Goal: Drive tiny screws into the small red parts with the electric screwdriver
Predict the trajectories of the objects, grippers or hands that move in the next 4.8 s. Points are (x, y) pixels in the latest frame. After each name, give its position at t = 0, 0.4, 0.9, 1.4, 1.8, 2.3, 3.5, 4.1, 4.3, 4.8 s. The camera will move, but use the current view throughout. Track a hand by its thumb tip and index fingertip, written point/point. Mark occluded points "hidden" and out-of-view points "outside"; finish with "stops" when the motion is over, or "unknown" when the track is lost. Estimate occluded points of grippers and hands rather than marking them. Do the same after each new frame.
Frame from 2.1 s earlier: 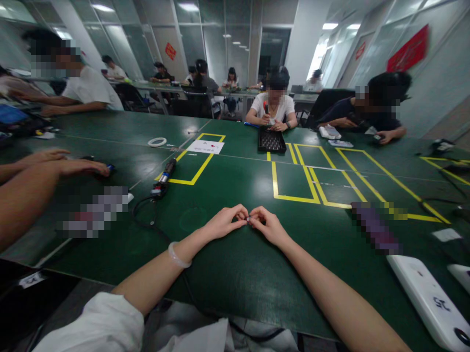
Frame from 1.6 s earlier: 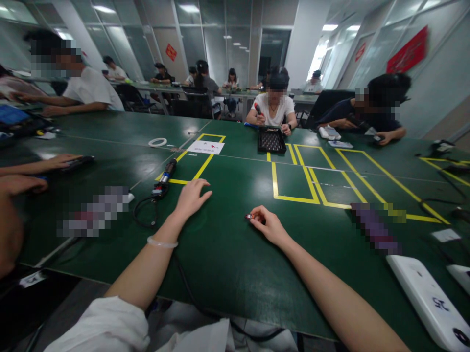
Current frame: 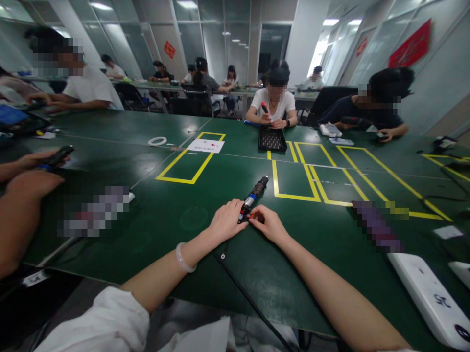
black and blue corded electric screwdriver: (251, 198) (252, 199) (250, 196) (185, 177) (164, 176) (166, 172) (163, 178) (163, 178) (163, 178) (165, 173)
left hand: (246, 222)/(246, 206) (248, 223)/(248, 205) (245, 215)/(245, 197) (186, 188)/(179, 181) (168, 188)/(158, 182) (174, 182)/(170, 181) (250, 218)/(250, 216) (250, 217)/(251, 214) (251, 216)/(251, 215) (177, 181)/(167, 174)

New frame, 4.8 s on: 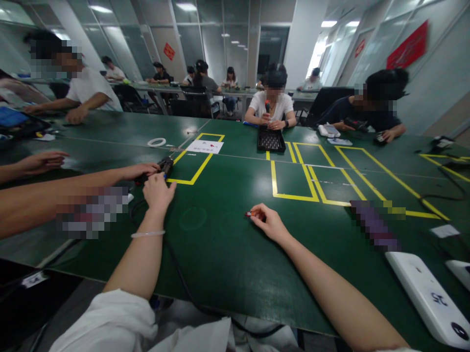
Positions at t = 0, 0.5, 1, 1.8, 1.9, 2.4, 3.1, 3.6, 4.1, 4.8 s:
black and blue corded electric screwdriver: (164, 173) (167, 178) (218, 185) (252, 198) (253, 198) (252, 198) (199, 177) (166, 177) stops
left hand: (176, 182)/(166, 174) (176, 190)/(163, 185) (220, 200)/(215, 187) (247, 223)/(249, 203) (248, 223)/(250, 203) (247, 218)/(250, 200) (197, 191)/(195, 178) (166, 189)/(160, 180) (164, 188)/(158, 192) (163, 188)/(156, 190)

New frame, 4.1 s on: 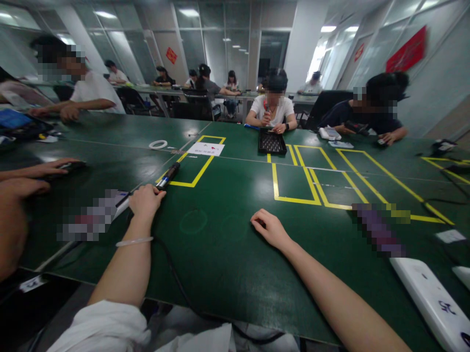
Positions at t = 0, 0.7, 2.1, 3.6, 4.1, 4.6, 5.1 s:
small red part: hidden hidden (203, 191) (250, 217) stops
left hand: (165, 191)/(158, 195) (164, 190)/(157, 193) (208, 192)/(206, 189) (249, 221)/(249, 216) (250, 220)/(250, 218) (179, 188)/(166, 179) (180, 195)/(170, 190)

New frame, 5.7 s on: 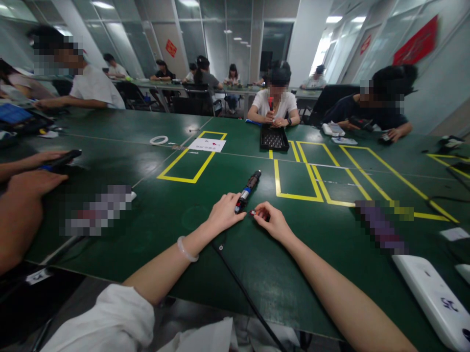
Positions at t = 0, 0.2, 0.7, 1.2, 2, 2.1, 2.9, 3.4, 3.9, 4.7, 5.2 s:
black and blue corded electric screwdriver: (246, 193) (257, 198) (258, 197) (254, 194) (170, 175) stops
small red part: (254, 213) (253, 216) (251, 216) hidden hidden hidden (207, 190) (253, 215) stops
left hand: (244, 213)/(242, 196) (250, 221)/(252, 201) (253, 222)/(252, 200) (248, 214)/(248, 196) (173, 188)/(166, 181) (173, 189)/(165, 182) (212, 193)/(213, 192) (256, 216)/(260, 205) (255, 219)/(253, 214) (254, 217)/(255, 211) (254, 216)/(255, 210)

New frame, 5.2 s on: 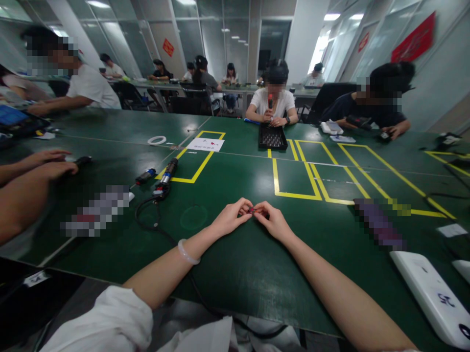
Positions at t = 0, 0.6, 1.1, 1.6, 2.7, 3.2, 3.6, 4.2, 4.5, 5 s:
black and blue corded electric screwdriver: (166, 178) (166, 178) (167, 177) (190, 176) (256, 198) (255, 196) (219, 180) (168, 175) stops
small red part: (253, 211) (253, 210) (253, 211) (252, 212) (248, 215) hidden hidden hidden hidden (206, 185)
left hand: (252, 215)/(253, 210) (242, 201)/(243, 196) (174, 191)/(164, 185) (196, 193)/(187, 185) (251, 222)/(252, 200) (250, 215)/(250, 197) (218, 196)/(212, 183) (170, 187)/(162, 180) (168, 189)/(163, 186) (209, 187)/(210, 186)

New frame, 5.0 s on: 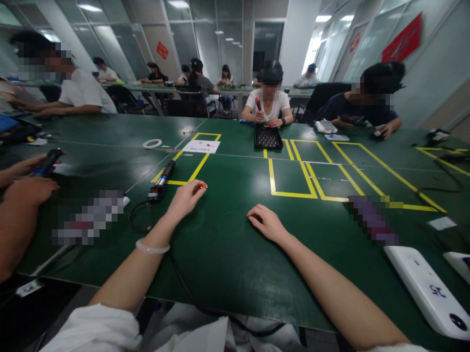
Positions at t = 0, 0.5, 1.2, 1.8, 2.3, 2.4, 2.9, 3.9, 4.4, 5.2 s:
black and blue corded electric screwdriver: (162, 181) (162, 181) (162, 181) (162, 181) (162, 180) (162, 180) (184, 179) (252, 200) (252, 199) (183, 181)
small red part: (202, 187) (247, 214) (249, 212) (248, 212) (246, 213) (246, 213) (246, 213) (242, 215) (242, 215) (174, 196)
left hand: (205, 190)/(206, 188) (247, 217)/(253, 203) (248, 216)/(250, 212) (244, 210)/(245, 205) (169, 193)/(158, 187) (169, 195)/(158, 188) (192, 196)/(182, 188) (244, 223)/(249, 204) (248, 219)/(248, 203) (182, 196)/(175, 188)

